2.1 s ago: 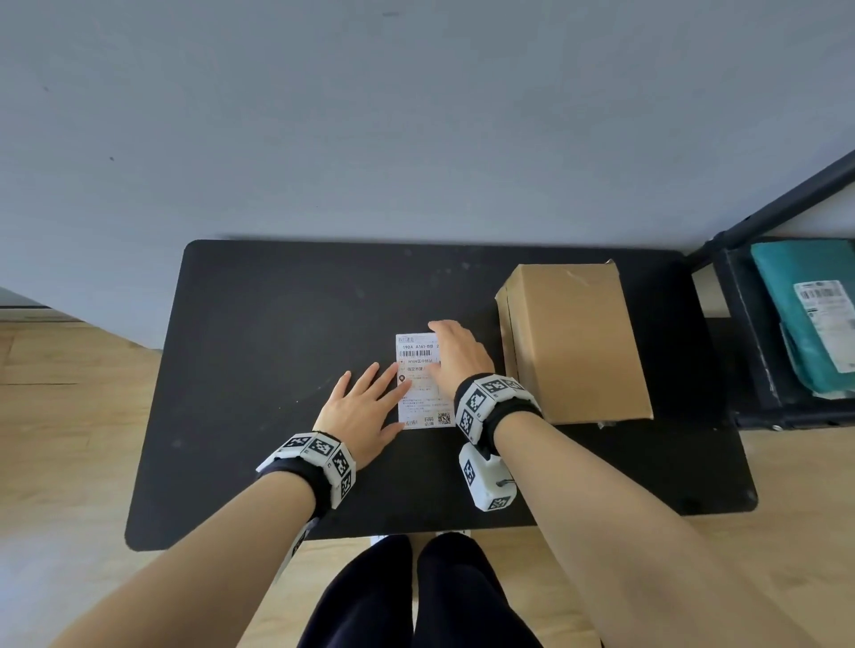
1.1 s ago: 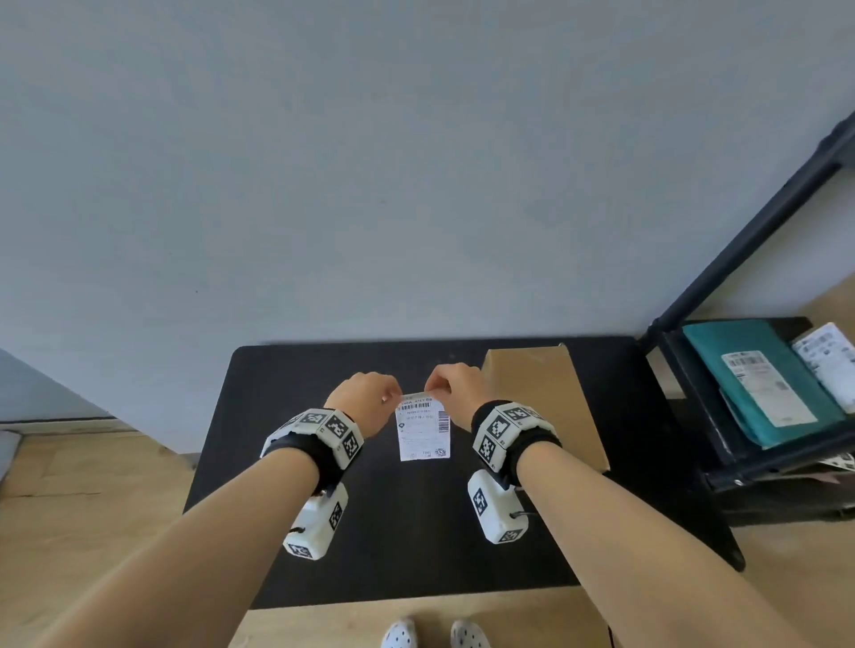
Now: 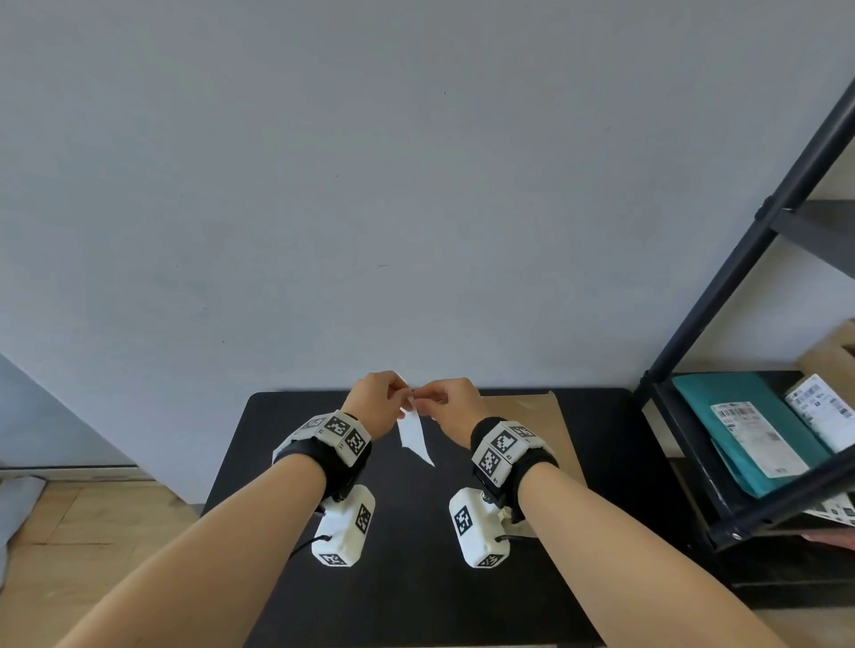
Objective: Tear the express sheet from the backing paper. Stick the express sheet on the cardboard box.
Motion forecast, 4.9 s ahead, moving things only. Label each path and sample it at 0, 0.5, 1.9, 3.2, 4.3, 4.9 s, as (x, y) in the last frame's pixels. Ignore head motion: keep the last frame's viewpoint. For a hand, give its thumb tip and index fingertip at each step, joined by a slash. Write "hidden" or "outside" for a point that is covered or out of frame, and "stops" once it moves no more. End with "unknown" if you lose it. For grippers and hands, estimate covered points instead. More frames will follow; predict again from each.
printed white express label: (414, 432) (414, 438) (445, 421) (436, 404) (442, 398) (452, 388)
blank white backing paper: (414, 434) (414, 440) (401, 436) (404, 479) stops
left hand: (404, 388)/(409, 400) (411, 384)/(412, 396) (357, 438)/(361, 446) (405, 410)/(403, 406) (427, 375)/(424, 378) (426, 385)/(428, 382)
right hand: (416, 400)/(409, 396) (417, 393)/(413, 398) (472, 396)/(466, 399) (464, 384)/(459, 386) (453, 370)/(444, 369) (475, 390)/(484, 385)

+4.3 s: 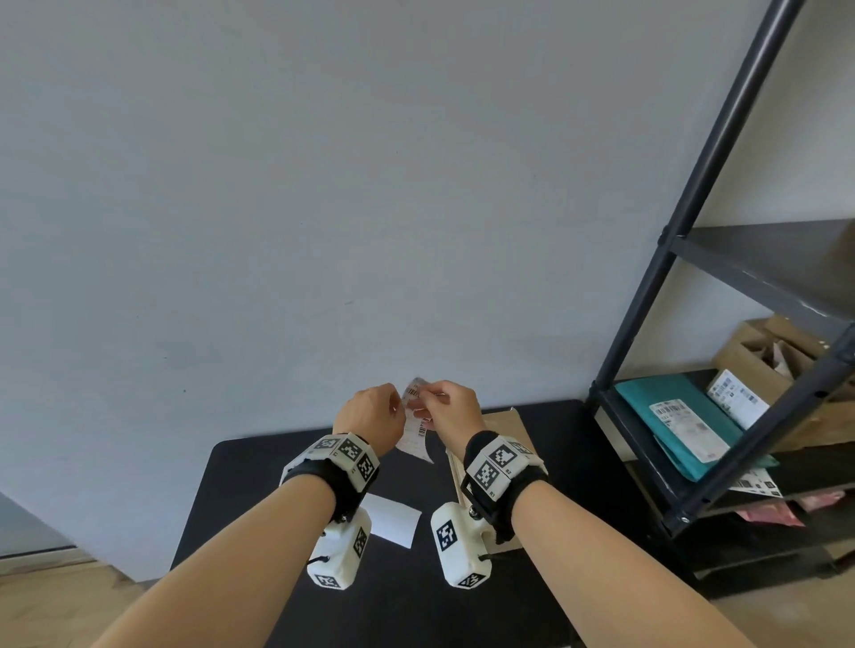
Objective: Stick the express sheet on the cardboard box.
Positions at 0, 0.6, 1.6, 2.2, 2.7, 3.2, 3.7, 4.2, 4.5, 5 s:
printed white express label: (415, 421) (424, 411) (497, 456) stops
left hand: (400, 400)/(396, 404) (399, 410)/(401, 408) (480, 462)/(464, 447) (485, 463)/(471, 449) (485, 466)/(472, 450) (484, 469)/(473, 451) (499, 487)/(488, 459) (502, 500)/(489, 467) (502, 509)/(489, 470) (498, 518)/(481, 462)
right hand: (424, 394)/(415, 393) (445, 410)/(453, 406) (510, 457)/(515, 456) (513, 456)/(524, 447) (513, 458)/(524, 445) (514, 457)/(525, 445) (523, 461)/(520, 453) (547, 507)/(526, 482) (523, 517)/(507, 488) (537, 507)/(520, 480)

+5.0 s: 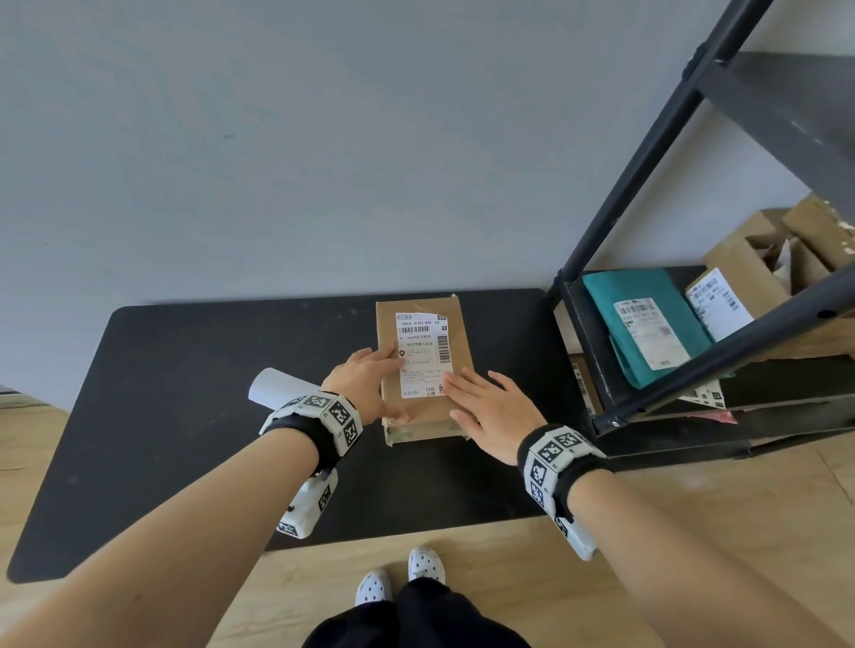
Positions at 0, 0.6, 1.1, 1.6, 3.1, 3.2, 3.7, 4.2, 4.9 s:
left hand: (408, 415)/(403, 354) (411, 415)/(406, 348) (409, 416)/(405, 348) (409, 416)/(386, 340) (408, 415)/(396, 349) (408, 416)/(396, 347) (408, 417)/(397, 339) (408, 416)/(404, 346) (401, 418)/(407, 372)
right hand: (453, 407)/(443, 377) (445, 340)/(439, 317) (411, 333)/(402, 313) (410, 358)/(395, 334) (440, 378)/(435, 346) (440, 378)/(437, 345) (425, 360)/(421, 329) (446, 339)/(440, 314) (466, 422)/(452, 388)

